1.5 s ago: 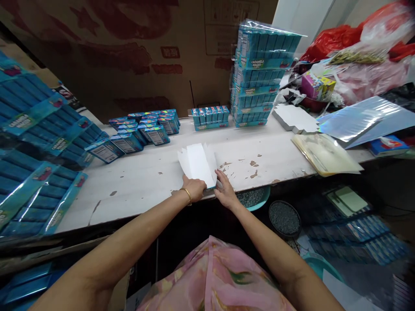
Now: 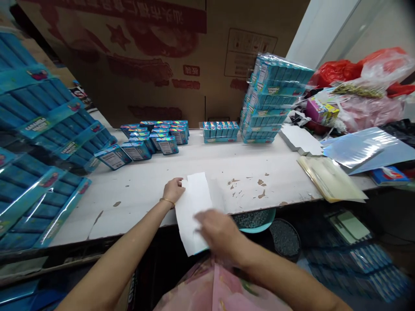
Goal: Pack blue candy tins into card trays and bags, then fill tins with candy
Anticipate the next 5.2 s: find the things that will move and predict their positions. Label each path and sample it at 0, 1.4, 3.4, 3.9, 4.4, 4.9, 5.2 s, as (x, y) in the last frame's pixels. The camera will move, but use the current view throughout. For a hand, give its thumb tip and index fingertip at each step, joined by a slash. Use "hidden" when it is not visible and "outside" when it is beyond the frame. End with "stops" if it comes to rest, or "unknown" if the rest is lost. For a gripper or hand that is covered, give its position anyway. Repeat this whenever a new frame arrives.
white and blue card tray: (194, 210) (198, 229) (201, 206) (203, 192) (200, 192) (201, 194) (200, 196)
left hand: (183, 188)/(184, 179) (192, 197)/(186, 186) (193, 241)/(194, 244) (180, 207)/(179, 213) (180, 200)/(186, 202) (194, 208)/(191, 209) (196, 214)/(193, 215)
right hand: (202, 211)/(199, 198) (203, 196)/(203, 186) (210, 184)/(208, 179) (224, 182)/(225, 176) (206, 198)/(210, 199) (211, 210)/(210, 205) (212, 208)/(212, 204)

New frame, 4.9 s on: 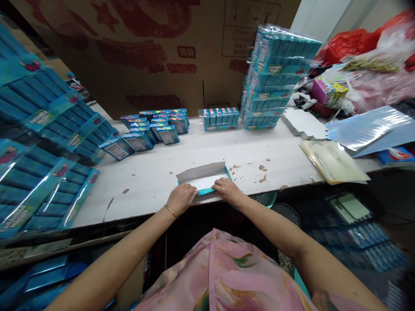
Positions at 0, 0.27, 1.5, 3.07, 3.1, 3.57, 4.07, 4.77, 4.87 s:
white and blue card tray: (204, 180) (202, 182) (211, 183) hidden hidden (183, 187) (188, 189) (187, 180) (186, 180)
bunch of three blue candy tins: (180, 121) (180, 121) (180, 121) (177, 121) (177, 121) (183, 144) (179, 165) (184, 165) (184, 165)
right hand: (214, 194)/(213, 190) (215, 192)/(215, 189) (222, 194)/(223, 192) (176, 127)/(170, 108) (176, 126)/(171, 108) (187, 153)/(177, 125) (181, 178)/(167, 154) (158, 137)/(157, 120) (156, 138)/(155, 121)

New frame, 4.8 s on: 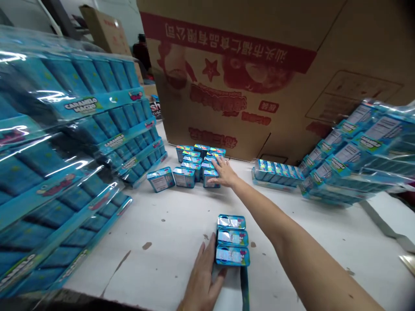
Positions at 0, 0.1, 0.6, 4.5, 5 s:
white and blue card tray: (233, 272) (232, 270) (232, 270) hidden (272, 304)
bunch of three blue candy tins: (232, 238) (232, 238) (232, 238) hidden (276, 256)
bunch of three blue candy tins: (211, 174) (209, 174) (209, 174) hidden outside
right hand: (208, 182)/(212, 160) (205, 182)/(210, 161) (203, 181)/(207, 164) outside outside

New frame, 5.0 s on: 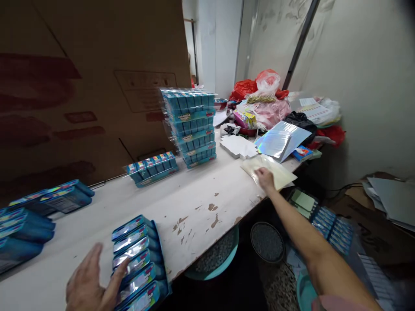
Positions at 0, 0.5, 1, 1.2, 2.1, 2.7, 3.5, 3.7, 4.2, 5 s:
clear plastic bag: (263, 171) (159, 251) (122, 257) (109, 270) (107, 275) (87, 217) (131, 207) (132, 210) (132, 220) (130, 217)
right hand: (255, 172)/(255, 175) (147, 254)/(148, 239) (134, 271)/(144, 267) (116, 302)/(140, 276) outside/(137, 284) (136, 194)/(134, 179) (155, 217)/(155, 217) (158, 218)/(157, 219) (164, 228)/(162, 226) (156, 222)/(152, 227)

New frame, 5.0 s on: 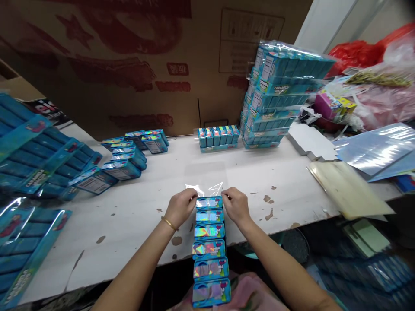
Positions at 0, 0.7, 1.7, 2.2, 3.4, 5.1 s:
clear plastic bag: (205, 181) (203, 176) (209, 192) (209, 210) (209, 225) hidden
left hand: (196, 198)/(198, 200) (192, 206)/(195, 205) (193, 227)/(189, 235) (190, 246)/(187, 246) (184, 267)/(190, 262) unknown
right hand: (226, 195)/(220, 197) (223, 197)/(217, 194) (227, 223)/(228, 229) (231, 240)/(232, 241) (227, 262)/(226, 260) outside

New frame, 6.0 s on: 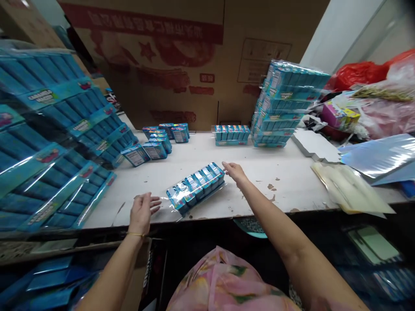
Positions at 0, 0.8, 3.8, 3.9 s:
white and blue card tray: (198, 194) (196, 195) (234, 126) (234, 126)
bunch of three blue candy tins: (209, 177) (207, 178) (245, 115) (245, 115)
bunch of three blue candy tins: (184, 194) (182, 194) (225, 116) (225, 116)
clear plastic bag: (196, 187) (194, 187) (235, 116) (235, 116)
left hand: (153, 192)/(155, 191) (168, 201)/(168, 207) (244, 198)/(241, 187) (244, 196)/(240, 185)

